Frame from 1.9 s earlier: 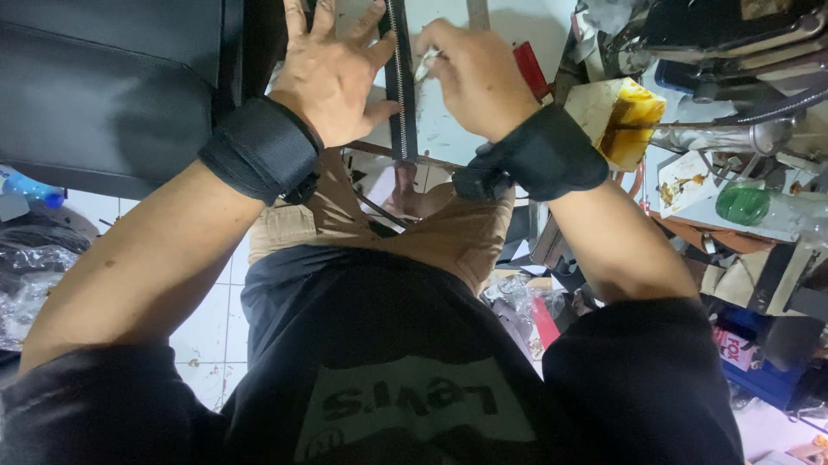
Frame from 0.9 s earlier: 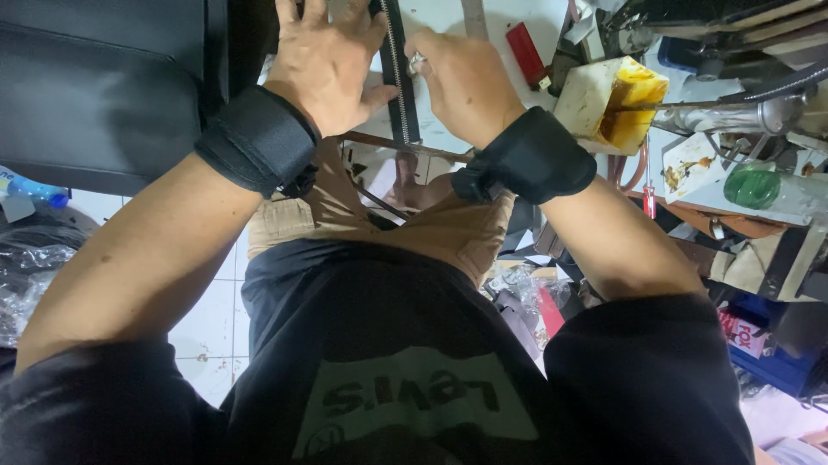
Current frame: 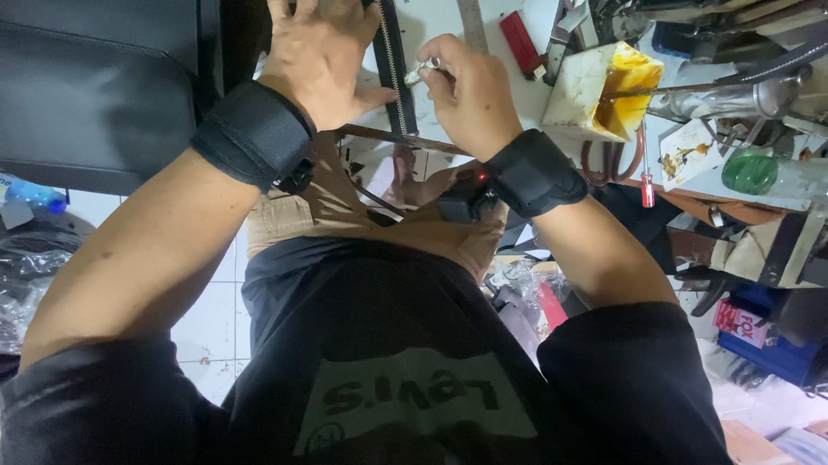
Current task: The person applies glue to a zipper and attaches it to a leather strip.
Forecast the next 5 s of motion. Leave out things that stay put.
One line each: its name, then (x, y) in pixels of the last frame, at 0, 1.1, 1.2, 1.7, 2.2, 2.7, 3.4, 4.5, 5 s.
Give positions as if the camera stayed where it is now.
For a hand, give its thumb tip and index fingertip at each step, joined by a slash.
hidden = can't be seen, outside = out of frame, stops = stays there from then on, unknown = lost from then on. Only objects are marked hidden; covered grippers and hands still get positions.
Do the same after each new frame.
black zipper with metal teeth: (391, 49) (394, 54) (393, 48) (390, 36) (391, 42) (388, 28) (387, 8) (395, 34) (394, 42)
small white glue brush: (422, 71) (416, 123) (416, 128) (427, 72) (416, 66) (593, 82) (629, 93) (432, 49) (425, 34)
left hand: (388, 92)/(367, 5) (390, 81)/(367, 23) (388, 82)/(367, 15) (386, 87)/outside (386, 87)/outside (387, 89)/(368, 0) (387, 91)/outside (389, 96)/(376, 0) (389, 94)/(376, 5)
right hand: (423, 70)/(426, 56) (438, 143)/(419, 124) (444, 139)/(427, 124) (431, 70)/(432, 57) (423, 69)/(414, 54) (585, 96)/(586, 78) (639, 93)/(639, 80) (435, 47)/(432, 32) (428, 32)/(427, 19)

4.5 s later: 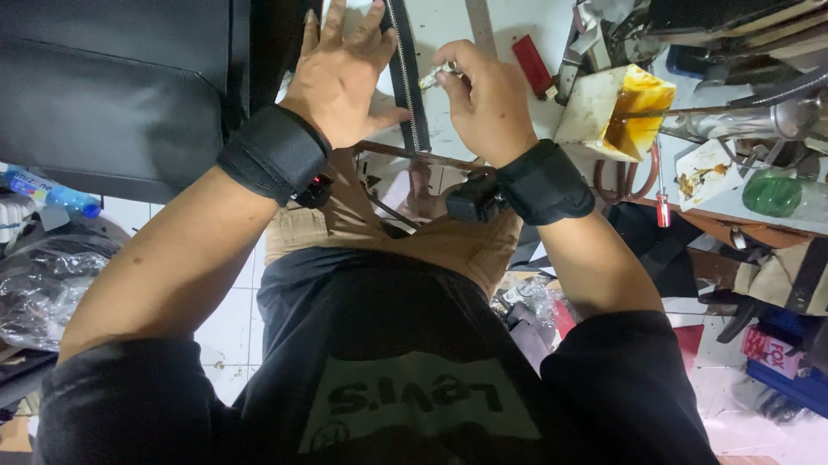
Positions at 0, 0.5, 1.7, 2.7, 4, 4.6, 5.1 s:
black zipper with metal teeth: (404, 59) (403, 67) (407, 69) (397, 41) (396, 47) stops
small white glue brush: (437, 75) (432, 60) (438, 117) outside (398, 6) outside (419, 16)
right hand: (440, 73)/(437, 59) (435, 58)/(433, 47) (449, 113)/(439, 102) outside outside outside (421, 9)/(417, 1)

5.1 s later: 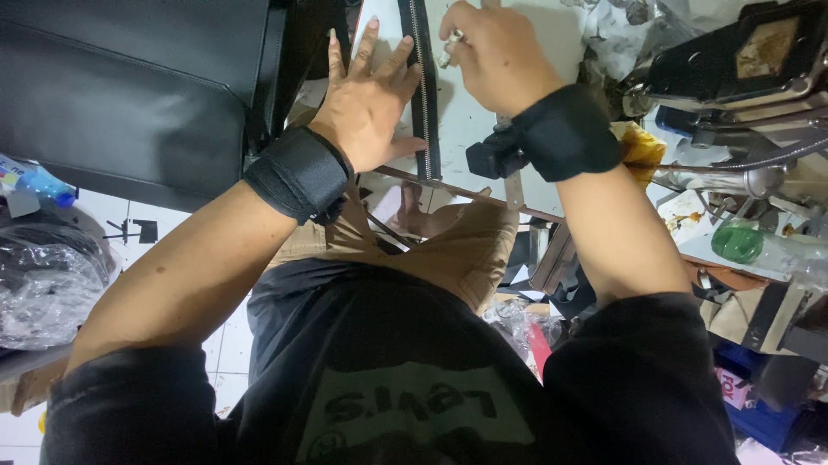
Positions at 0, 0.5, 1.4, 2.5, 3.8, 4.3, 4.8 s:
black zipper with metal teeth: (423, 75) (422, 72) (426, 33) (421, 64) stops
small white glue brush: (450, 46) (518, 85) (542, 131) (547, 162) (668, 181) (659, 159) (657, 169)
left hand: (414, 145)/(413, 67) (407, 143)/(404, 72) (404, 124)/(395, 113) outside (416, 50)/outside (407, 48)/outside (413, 48)/outside
right hand: (453, 40)/(450, 33) (524, 86)/(527, 72) (551, 136)/(555, 122) (555, 169)/(561, 152) (666, 187)/(668, 185) (663, 162)/(666, 149) (669, 169)/(669, 155)

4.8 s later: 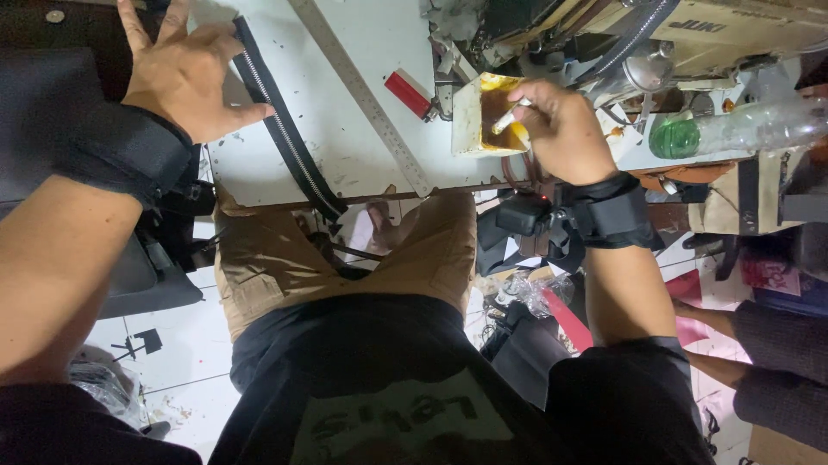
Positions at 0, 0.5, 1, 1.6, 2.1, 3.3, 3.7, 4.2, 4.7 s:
small white glue brush: (510, 116) (556, 89) (348, 68) (265, 14) (251, 18) (249, 18) (250, 19) (253, 28) (249, 31)
left hand: (262, 109)/(235, 40) (263, 108)/(228, 36) (269, 113)/(240, 41) (271, 122)/(238, 54) (272, 125)/(241, 59) (274, 122)/(241, 57) (272, 121)/(240, 56) (275, 120)/(240, 50) (276, 118)/(241, 49)
right hand: (519, 111)/(513, 99) (560, 88)/(549, 70) (362, 62)/(350, 44) (270, 4)/outside (259, 3)/outside (255, 7)/(246, 0) (254, 12)/(243, 4) (257, 17)/(244, 13) (255, 19)/(240, 14)

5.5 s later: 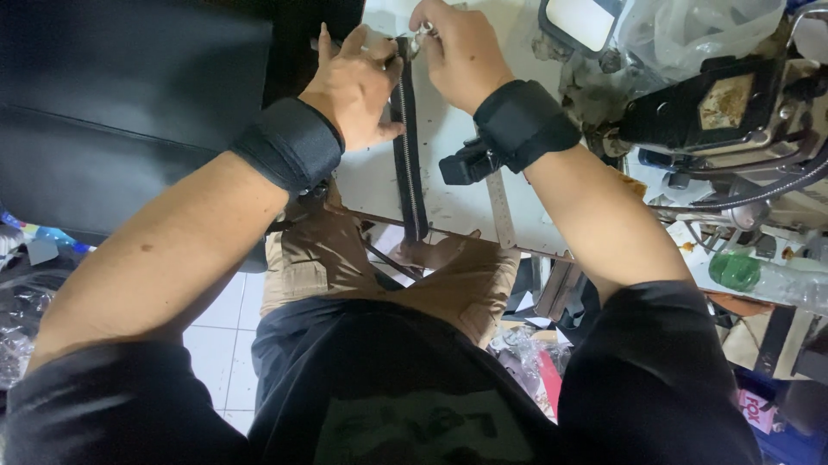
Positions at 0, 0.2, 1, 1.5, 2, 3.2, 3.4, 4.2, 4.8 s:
black zipper with metal teeth: (405, 139) (407, 140) (409, 138) (406, 138) (405, 139) (406, 136) (407, 134) (407, 121) (409, 119)
small white glue brush: (418, 37) (412, 35) (420, 50) (422, 46) (417, 48) (415, 61) (418, 73) (633, 191) (640, 198)
left hand: (394, 126)/(391, 56) (395, 126)/(392, 57) (395, 122)/(393, 55) (393, 121)/(391, 54) (393, 122)/(389, 55) (393, 119)/(390, 50) (394, 119)/(394, 49) (397, 106)/(402, 42) (401, 101)/(403, 39)
right hand: (427, 34)/(417, 27) (420, 33)/(412, 24) (425, 46)/(418, 42) (427, 43)/(422, 36) (422, 44)/(416, 38) (423, 59)/(416, 51) (430, 69)/(425, 63) (641, 190)/(640, 180) (647, 197)/(640, 187)

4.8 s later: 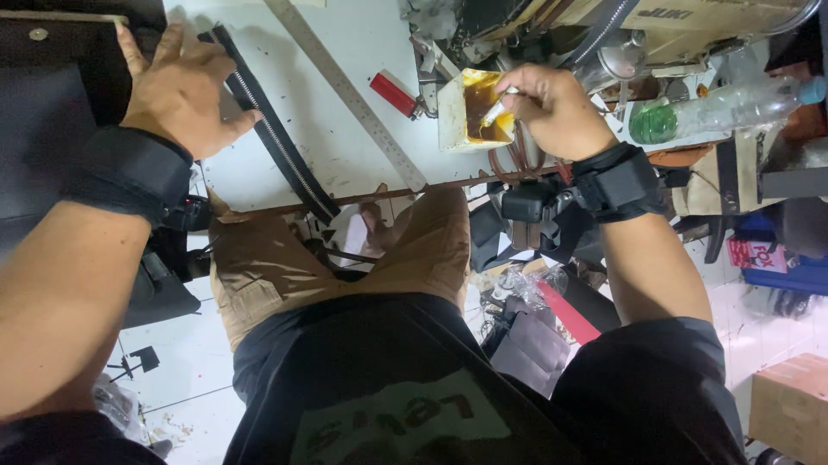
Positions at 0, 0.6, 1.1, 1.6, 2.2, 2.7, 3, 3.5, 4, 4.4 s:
small white glue brush: (499, 107) (316, 82) (249, 52) (250, 46) (250, 64) (255, 77) (245, 55) (242, 63) (254, 70) (263, 90)
left hand: (251, 113)/(224, 54) (257, 123)/(234, 80) (258, 131)/(235, 91) (257, 131)/(234, 95) (250, 124)/(233, 88) (249, 116)/(229, 87) (253, 126)/(234, 88) (256, 132)/(234, 96) (253, 122)/(233, 88) (251, 118)/(227, 91)
right hand: (505, 103)/(494, 96) (331, 72)/(314, 62) (254, 46)/(244, 43) (249, 45)/(248, 47) (255, 60)/(244, 58) (262, 75)/(248, 67) (249, 50)/(239, 46) (248, 60)/(233, 58) (260, 73)/(245, 64) (266, 88)/(257, 80)

